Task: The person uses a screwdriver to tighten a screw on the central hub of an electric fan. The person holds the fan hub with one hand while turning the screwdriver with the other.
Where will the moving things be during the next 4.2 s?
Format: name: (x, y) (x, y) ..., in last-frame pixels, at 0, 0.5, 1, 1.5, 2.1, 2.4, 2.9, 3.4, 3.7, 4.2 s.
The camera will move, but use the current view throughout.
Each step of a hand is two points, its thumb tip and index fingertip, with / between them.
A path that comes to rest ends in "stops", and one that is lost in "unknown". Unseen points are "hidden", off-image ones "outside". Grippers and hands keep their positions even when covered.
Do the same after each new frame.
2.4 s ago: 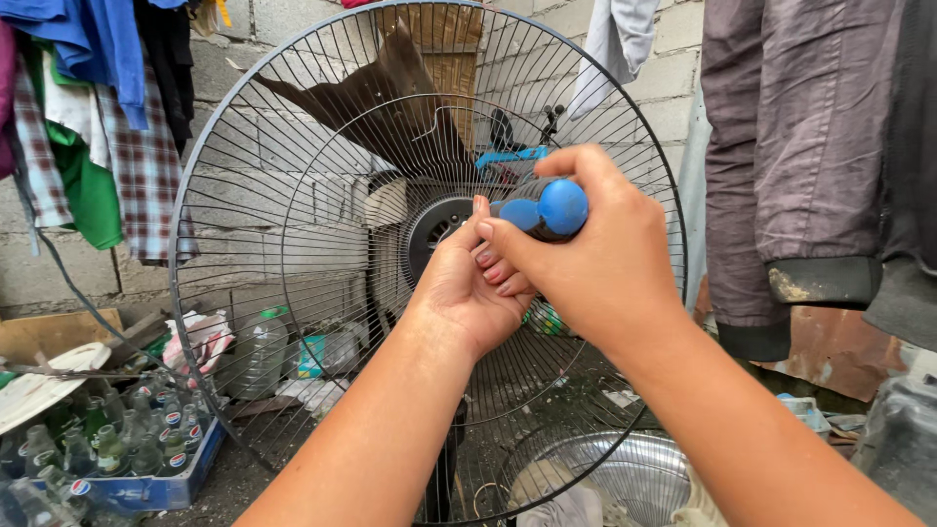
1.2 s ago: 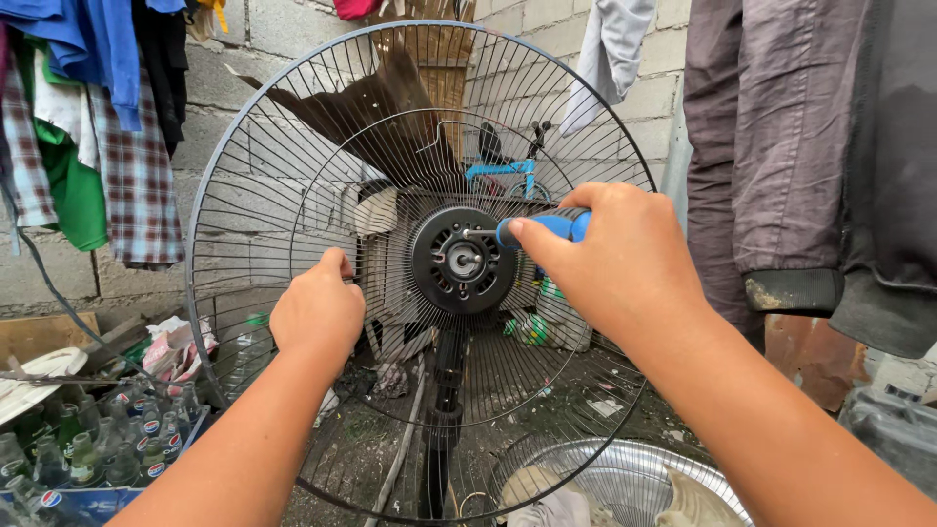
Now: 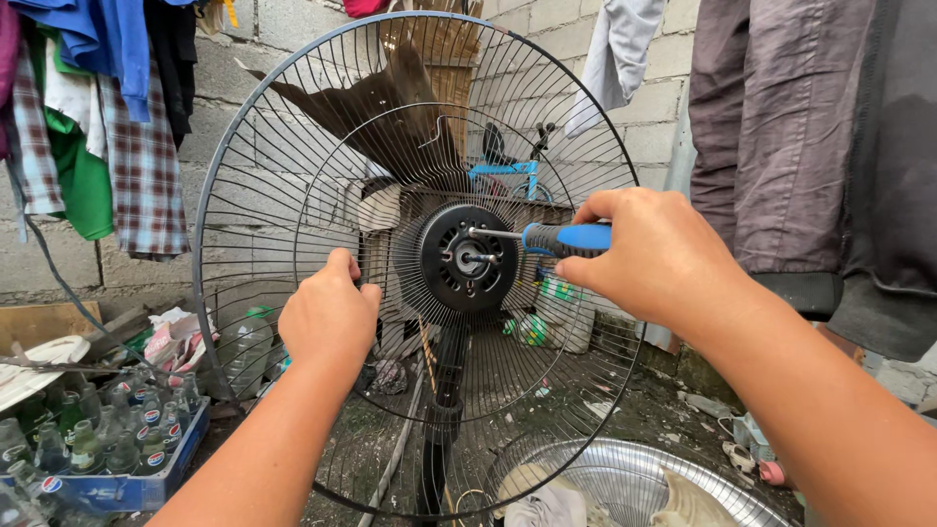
blue and black screwdriver: (564, 239) (551, 235) (561, 245) (563, 254) (544, 229) (546, 221) (557, 229) (561, 234) (565, 225) (584, 265)
right hand: (562, 271)/(582, 229) (557, 242)/(590, 246) (557, 302)/(585, 226) (547, 246)/(574, 269) (560, 250)/(579, 232) (549, 231)/(583, 233) (538, 231)/(574, 244) (533, 233)/(569, 248) (540, 213)/(563, 238) (538, 272)/(576, 273)

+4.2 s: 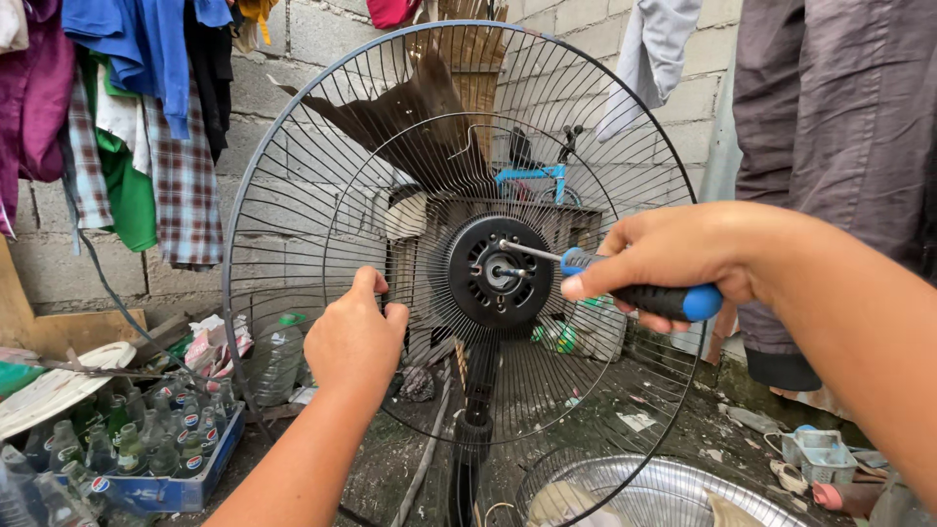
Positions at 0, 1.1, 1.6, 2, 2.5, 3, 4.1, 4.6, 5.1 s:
blue and black screwdriver: (615, 280) (606, 249) (610, 292) (607, 290) (610, 293) (590, 264) (590, 296) (609, 245) (598, 279)
left hand: (392, 307)/(375, 291) (440, 300)/(391, 252) (388, 295)/(385, 278) (388, 302)/(385, 283) (404, 294)/(390, 277) (434, 285)/(392, 290) (429, 286)/(388, 296) stops
right hand: (566, 288)/(607, 288) (579, 224)/(593, 270) (577, 270)/(618, 317) (575, 269)/(613, 315) (576, 272)/(611, 318) (585, 292)/(611, 284) (544, 273)/(564, 300) (572, 218)/(537, 258) (562, 250)/(536, 283)

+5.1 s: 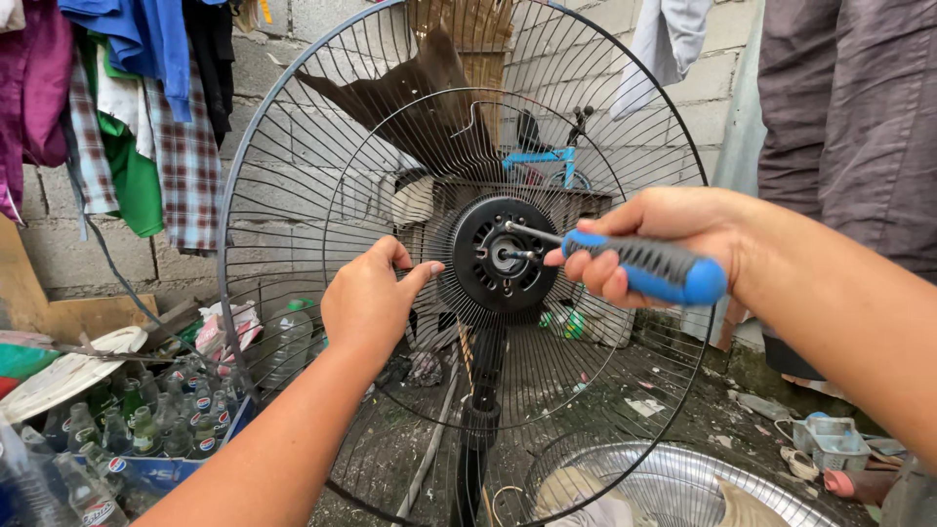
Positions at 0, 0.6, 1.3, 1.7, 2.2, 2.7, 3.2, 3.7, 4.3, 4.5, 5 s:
blue and black screwdriver: (622, 258) (652, 214) (617, 287) (631, 327) (605, 362) (617, 360) (601, 370) (578, 364) (588, 376) (588, 360) (583, 317)
small silver screw: hidden hidden hidden (455, 309) (518, 320) (552, 313) (537, 320) (518, 351) (528, 333) (536, 320) (538, 278)
left hand: (440, 267)/(398, 277) (440, 268)/(396, 274) (435, 265)/(392, 267) (446, 254)/(482, 268) (476, 280)/(560, 296) (540, 304)/(545, 318) (519, 302)/(533, 324) (472, 311)/(558, 330) (492, 317)/(543, 321) (519, 306)/(541, 310) (523, 262)/(535, 272)
right hand: (583, 227)/(554, 262) (624, 206)/(566, 213) (569, 250)/(569, 274) (569, 275)/(589, 285) (537, 330)/(530, 322) (555, 327)/(566, 318) (549, 327)/(552, 324) (526, 367)/(521, 355) (536, 339)/(541, 342) (544, 320)/(543, 328) (542, 282)/(545, 282)

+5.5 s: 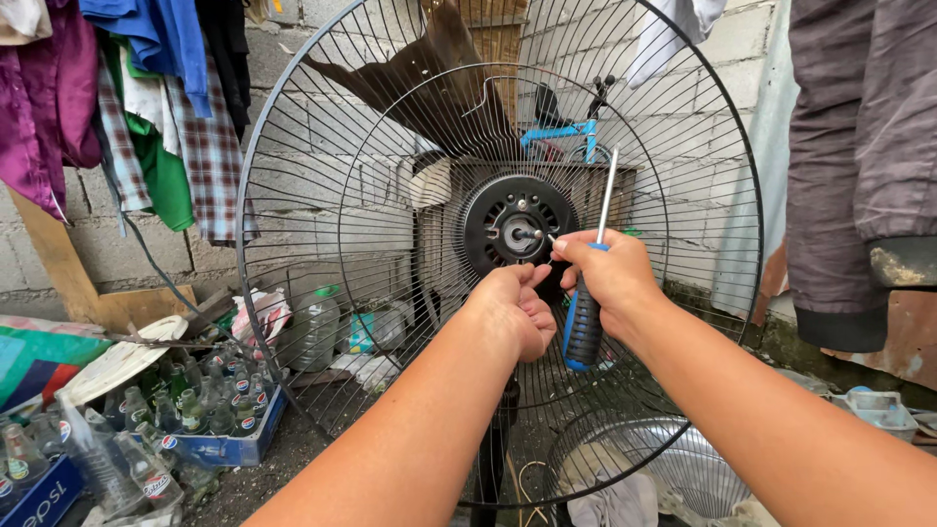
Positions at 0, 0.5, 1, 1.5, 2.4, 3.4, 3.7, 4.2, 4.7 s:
blue and black screwdriver: (590, 285) (592, 278) (589, 280) (583, 248) (586, 250) (579, 252) (575, 253) (577, 252) (590, 284)
left hand: (527, 264)/(543, 269) (530, 256)/(542, 266) (536, 251)/(545, 261) (545, 240)/(546, 253) (534, 246)/(529, 249) (522, 226)/(533, 239) stops

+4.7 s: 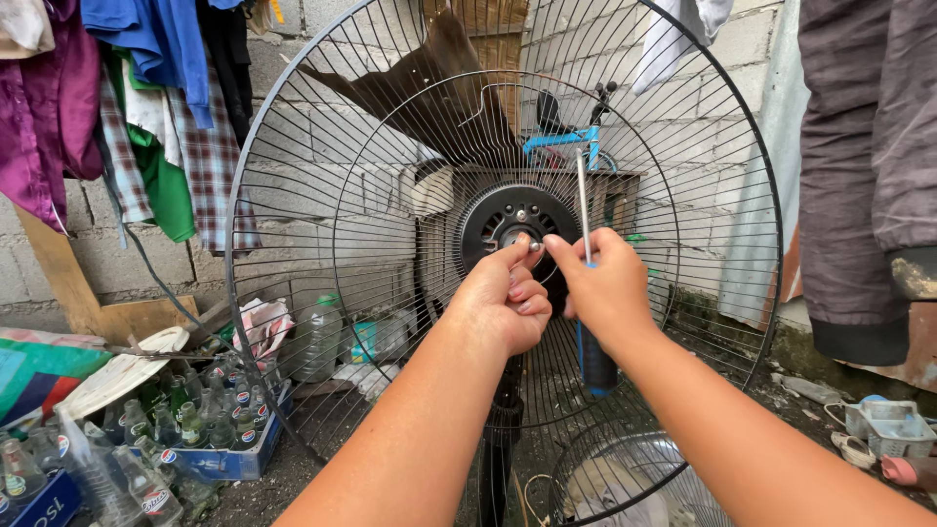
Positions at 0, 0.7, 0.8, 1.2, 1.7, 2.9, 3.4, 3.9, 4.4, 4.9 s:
blue and black screwdriver: (591, 293) (625, 347) (624, 337) (618, 332) (626, 315) (645, 278) (615, 264) (615, 304) (614, 316) (630, 306)
small silver screw: (537, 246) (548, 244) (548, 244) (546, 240) (552, 245) stops
left hand: (520, 235)/(535, 249) (567, 261)/(570, 294) (570, 259)/(569, 290) (564, 260)/(564, 289) (554, 257)/(565, 268) (575, 242)/(564, 266) (561, 235)/(555, 271) (563, 236)/(547, 277) (569, 244)/(557, 279) (574, 251)/(588, 268)
right hand: (551, 243)/(573, 264) (587, 275)/(568, 297) (582, 274)/(567, 292) (580, 274)/(566, 293) (586, 235)/(570, 292) (642, 267)/(602, 263) (624, 247)/(583, 260) (609, 256)/(587, 279) (603, 252)/(588, 288) (619, 243)/(580, 298)

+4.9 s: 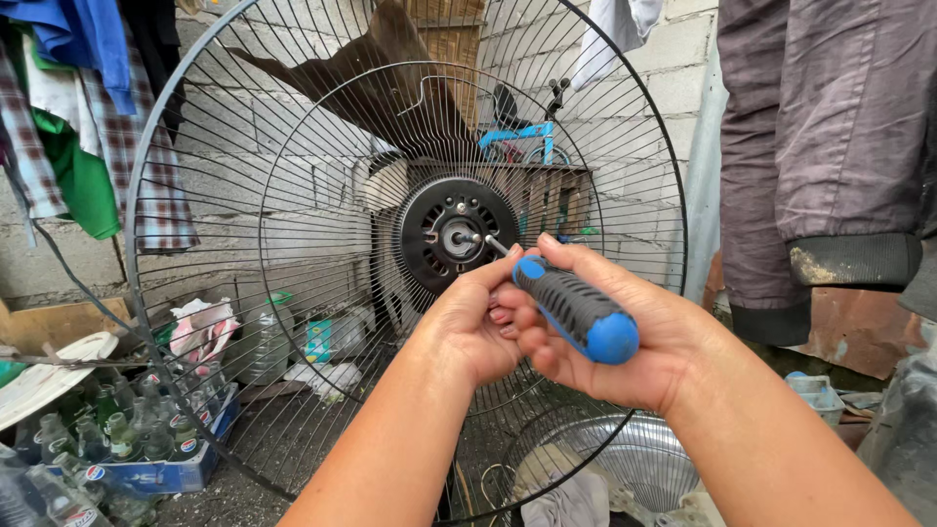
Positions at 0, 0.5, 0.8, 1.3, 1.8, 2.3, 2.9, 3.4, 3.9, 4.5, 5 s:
blue and black screwdriver: (559, 296) (568, 290) (560, 264) (561, 249) (564, 277) (555, 249) (563, 267) (574, 242) (583, 233) (572, 250) (595, 233)
left hand: (511, 244)/(524, 261) (513, 241)/(507, 268) (504, 235)/(493, 275) (506, 227)/(504, 260) (518, 243)/(497, 273) (509, 225)/(499, 255) (520, 220)/(491, 264) (516, 197)/(520, 246) (529, 205)/(513, 252) (523, 204)/(514, 254) (509, 204)/(504, 259)
right hand: (544, 236)/(511, 289) (574, 231)/(529, 278) (576, 237)/(534, 266) (583, 214)/(536, 248) (563, 213)/(538, 271) (558, 214)/(529, 246) (564, 198)/(535, 263) (582, 204)/(559, 228) (601, 202)/(554, 222) (560, 215)/(553, 250) (601, 189)/(553, 200)

